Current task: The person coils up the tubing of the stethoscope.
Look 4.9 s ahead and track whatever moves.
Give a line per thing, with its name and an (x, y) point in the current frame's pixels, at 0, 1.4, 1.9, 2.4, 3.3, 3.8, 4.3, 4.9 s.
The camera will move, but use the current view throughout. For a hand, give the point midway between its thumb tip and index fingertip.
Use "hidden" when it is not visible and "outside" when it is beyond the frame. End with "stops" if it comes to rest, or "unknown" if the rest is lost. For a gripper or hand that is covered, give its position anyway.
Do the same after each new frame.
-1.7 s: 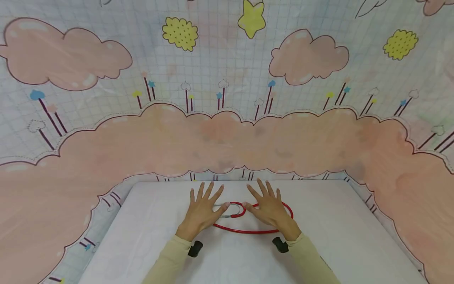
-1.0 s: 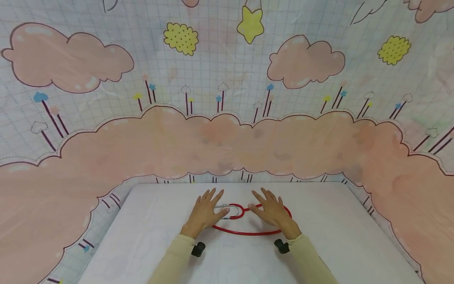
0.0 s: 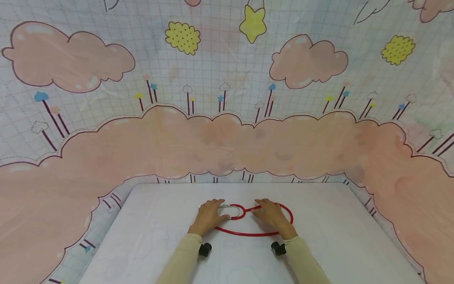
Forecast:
red stethoscope: (245, 213) (243, 205) (243, 203) (243, 204) (242, 210) (245, 209) (247, 214) (252, 218)
left hand: (222, 209) (217, 209) (216, 206) (216, 209) (212, 218) (215, 218) (217, 221) (222, 226)
right hand: (248, 207) (250, 200) (251, 199) (253, 199) (258, 201) (262, 196) (252, 195) (246, 196)

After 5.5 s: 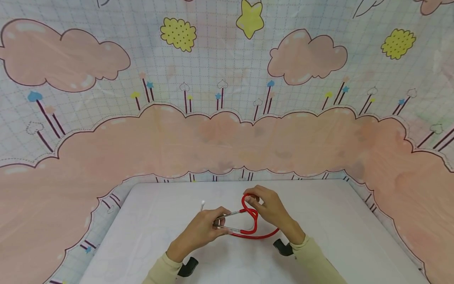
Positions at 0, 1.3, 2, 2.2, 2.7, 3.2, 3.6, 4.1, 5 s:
red stethoscope: (253, 215) (248, 209) (234, 197) (231, 198) (229, 200) (227, 201) (227, 205) (233, 207) (242, 224)
left hand: (226, 225) (228, 215) (215, 202) (213, 201) (212, 203) (209, 203) (210, 206) (215, 208) (224, 226)
right hand: (239, 198) (234, 208) (239, 213) (240, 216) (238, 226) (242, 230) (245, 224) (244, 208) (241, 208)

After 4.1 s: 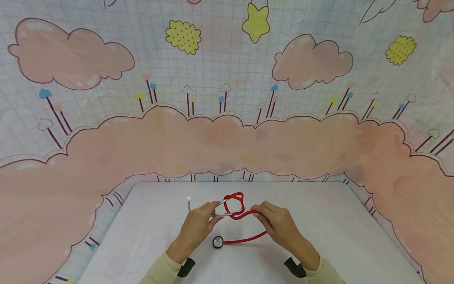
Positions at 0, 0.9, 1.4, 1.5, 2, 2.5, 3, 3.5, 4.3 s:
red stethoscope: (236, 211) (245, 228) (246, 231) (246, 230) (246, 217) (235, 207) (225, 200) stops
left hand: (217, 211) (226, 230) (229, 233) (229, 232) (229, 220) (220, 213) (211, 208) stops
right hand: (247, 212) (243, 212) (241, 210) (241, 208) (240, 200) (242, 205) (239, 218) (236, 229) (236, 235)

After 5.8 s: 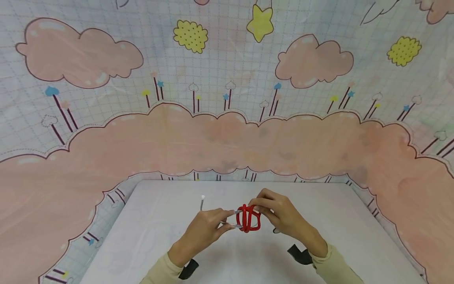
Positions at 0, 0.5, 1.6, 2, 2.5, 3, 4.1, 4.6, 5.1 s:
red stethoscope: (246, 219) (249, 225) (244, 215) (235, 203) (229, 196) (228, 196) (230, 200) (233, 201) (237, 203)
left hand: (230, 222) (232, 227) (229, 219) (222, 211) (217, 205) (216, 205) (219, 208) (221, 209) (224, 209)
right hand: (248, 208) (246, 211) (247, 210) (243, 211) (242, 217) (239, 233) (232, 239) (237, 232) (242, 225)

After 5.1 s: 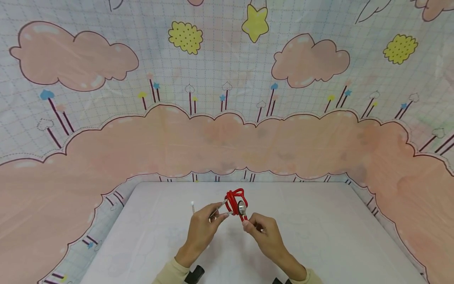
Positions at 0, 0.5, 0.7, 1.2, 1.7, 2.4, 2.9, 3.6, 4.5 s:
red stethoscope: (235, 204) (239, 206) (239, 206) (241, 209) (238, 205) (241, 211) stops
left hand: (221, 210) (225, 213) (225, 213) (226, 215) (224, 212) (227, 217) stops
right hand: (240, 226) (242, 224) (242, 223) (244, 220) (244, 213) (246, 209) (246, 208) stops

